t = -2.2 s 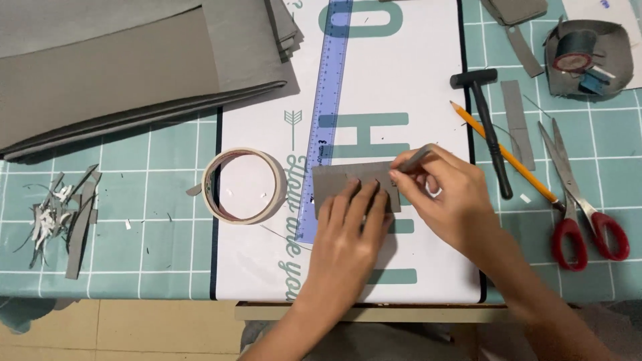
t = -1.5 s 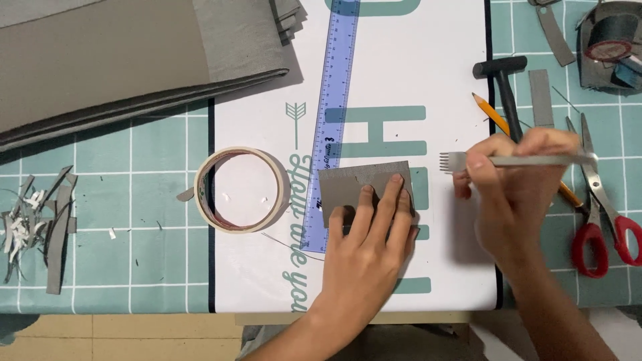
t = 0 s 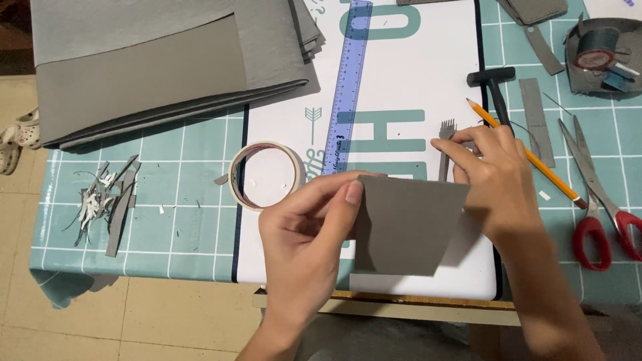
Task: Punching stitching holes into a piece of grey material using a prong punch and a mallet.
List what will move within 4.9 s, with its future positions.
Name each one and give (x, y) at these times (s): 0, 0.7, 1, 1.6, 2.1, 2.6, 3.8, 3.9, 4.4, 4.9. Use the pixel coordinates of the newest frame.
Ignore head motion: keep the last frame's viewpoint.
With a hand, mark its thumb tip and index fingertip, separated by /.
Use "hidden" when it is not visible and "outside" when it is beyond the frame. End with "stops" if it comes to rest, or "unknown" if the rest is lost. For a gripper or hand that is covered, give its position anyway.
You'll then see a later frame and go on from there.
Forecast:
small grey rectangular piece of material: (405, 225) (381, 195) (388, 197) (386, 192) (386, 191) (387, 184) (382, 184) (381, 189) (385, 189) (389, 189)
metal prong punch: (444, 155) (489, 144) (492, 153) (461, 156) (458, 163) (451, 179) (437, 154) (440, 164) (434, 168) (451, 166)
left hand: (354, 186)/(371, 178) (428, 239)/(415, 205) (440, 238)/(411, 194) (429, 229)/(409, 191) (427, 226)/(408, 190) (426, 213)/(408, 181) (410, 164)/(422, 169) (414, 164)/(423, 167) (417, 170)/(418, 170) (431, 196)/(418, 165)
right hand: (463, 159)/(434, 142) (496, 131)/(498, 122) (476, 150)/(468, 154) (448, 150)/(437, 171) (445, 157)/(434, 173) (435, 173)/(431, 177) (406, 120)/(378, 161) (409, 136)/(389, 149) (421, 176)/(421, 162) (433, 171)/(434, 162)

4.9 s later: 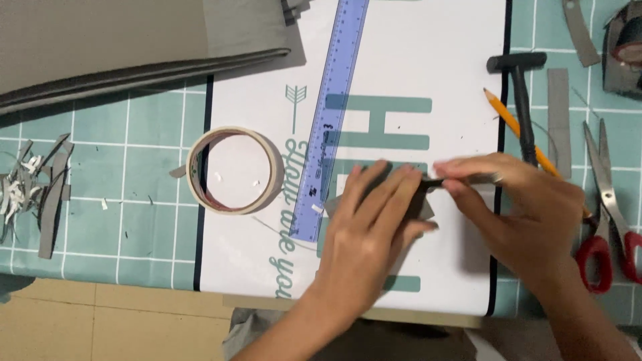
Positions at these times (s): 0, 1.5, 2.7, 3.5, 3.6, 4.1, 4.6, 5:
small grey rectangular piece of material: (381, 203) (378, 201) (377, 202) (417, 222) (407, 233) (437, 256) (452, 256) (455, 226)
metal prong punch: (459, 180) (478, 182) (454, 206) (497, 232) (510, 233) (592, 244) (601, 256) outside
left hand: (430, 215)/(420, 177) (428, 239)/(408, 212) (424, 240)/(409, 210) (375, 214)/(374, 197) (371, 209)/(368, 184) (398, 253)/(397, 218) (401, 281)/(405, 270) (398, 262)/(392, 267)
right hand: (437, 184)/(439, 173) (445, 182)/(439, 192) (432, 197)/(436, 215) (505, 191)/(497, 183) (508, 198)/(504, 188) (482, 224)/(518, 224) (537, 230)/(538, 231) (529, 242)/(568, 297)

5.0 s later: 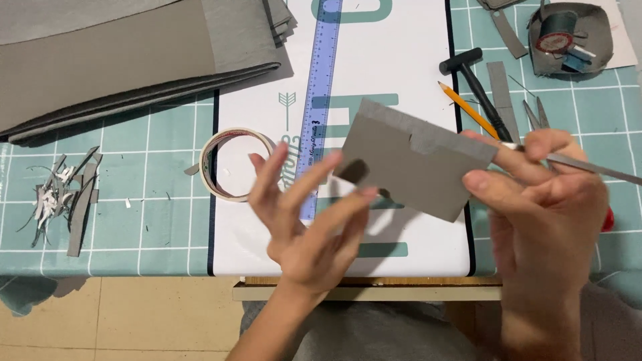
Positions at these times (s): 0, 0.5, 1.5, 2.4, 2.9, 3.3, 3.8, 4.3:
small grey rectangular piece of material: (414, 160) (400, 162) (386, 150) (384, 185) (378, 182) stops
metal prong punch: (577, 163) (556, 152) (492, 158) (487, 159) (466, 171) (466, 174) (466, 178) (458, 185)
left hand: (376, 193)/(370, 191) (377, 188)/(354, 170) (413, 221)/(397, 191) (414, 226)/(408, 189) (391, 209)/(395, 193) (403, 221)/(395, 193) stops
right hand: (472, 171)/(501, 201) (451, 162)/(490, 145) (469, 146)/(468, 146) (476, 152)/(457, 163) (458, 166)/(491, 165) (455, 171)/(492, 167) (454, 176)/(465, 180) (444, 187)/(479, 199)

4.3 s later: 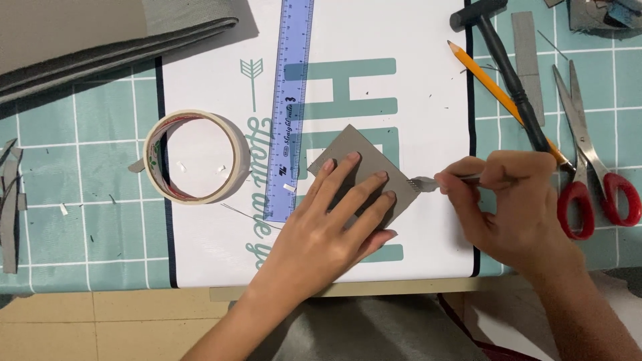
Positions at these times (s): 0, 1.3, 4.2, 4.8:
small grey rectangular piece of material: (363, 182) (359, 181) hidden (381, 192)
metal prong punch: (466, 180) (433, 190) hidden (433, 175)
left hand: (396, 231)/(387, 197) (403, 203)/(403, 182) (409, 147)/(376, 176) (423, 171)/(404, 179)
right hand: (448, 181)/(492, 201) (420, 186)/(433, 182) (446, 178)/(420, 201) (417, 167)/(419, 164)

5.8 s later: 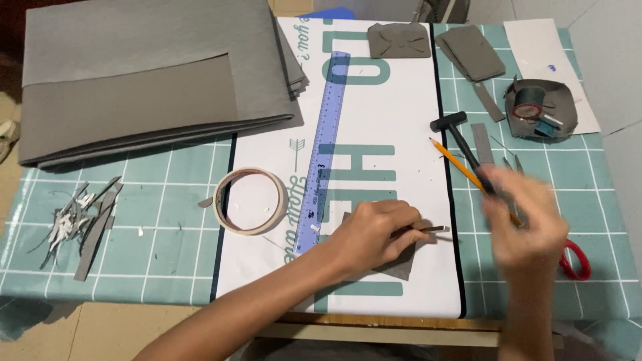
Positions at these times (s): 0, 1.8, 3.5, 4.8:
small grey rectangular piece of material: (381, 247) (388, 253) (388, 259) (384, 249)
metal prong punch: (423, 230) (417, 226) (419, 232) (437, 218)
black mallet: (467, 152) (530, 231) (518, 241) (412, 217)
left hand: (428, 237)/(421, 233) (432, 240)/(424, 231) (432, 242)/(423, 234) (419, 281)/(410, 243)
right hand: (488, 198)/(491, 178) (548, 324)/(570, 297) (533, 299)/(536, 298) (414, 231)/(423, 215)

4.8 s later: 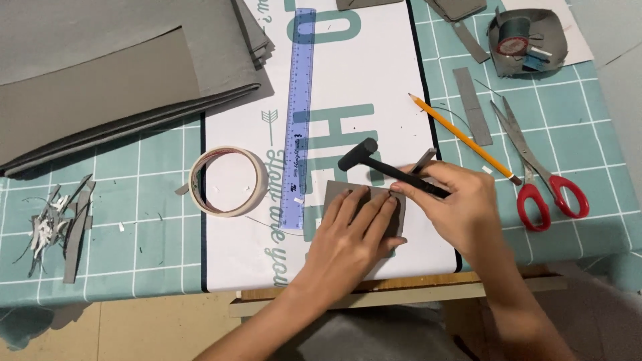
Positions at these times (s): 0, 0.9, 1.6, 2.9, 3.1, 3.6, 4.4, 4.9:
small grey rectangular piece of material: (364, 209) (388, 231) (378, 227) (384, 212) (382, 216) (356, 182) (364, 183) (375, 176)
metal prong punch: (416, 168) (468, 294) (436, 253) (429, 217) (429, 213) (464, 181) (448, 176) (439, 182)
black mallet: (391, 172) hidden (409, 318) (452, 134) (464, 127) (543, 106) (424, 174) (442, 162)
left hand: (403, 236)/(389, 198) (418, 257)/(437, 209) (392, 216)/(399, 180) (389, 196)/(388, 196) (383, 187)/(385, 193) (376, 205)/(372, 207) (350, 214)/(362, 210) (354, 211)/(373, 199)
right hand: (394, 186)/(402, 168) (461, 319)/(451, 275) (423, 222)/(409, 219) (395, 191)/(404, 197) (400, 177)/(416, 194) (470, 152)/(441, 149) (427, 201)/(427, 186) (416, 192)/(415, 192)

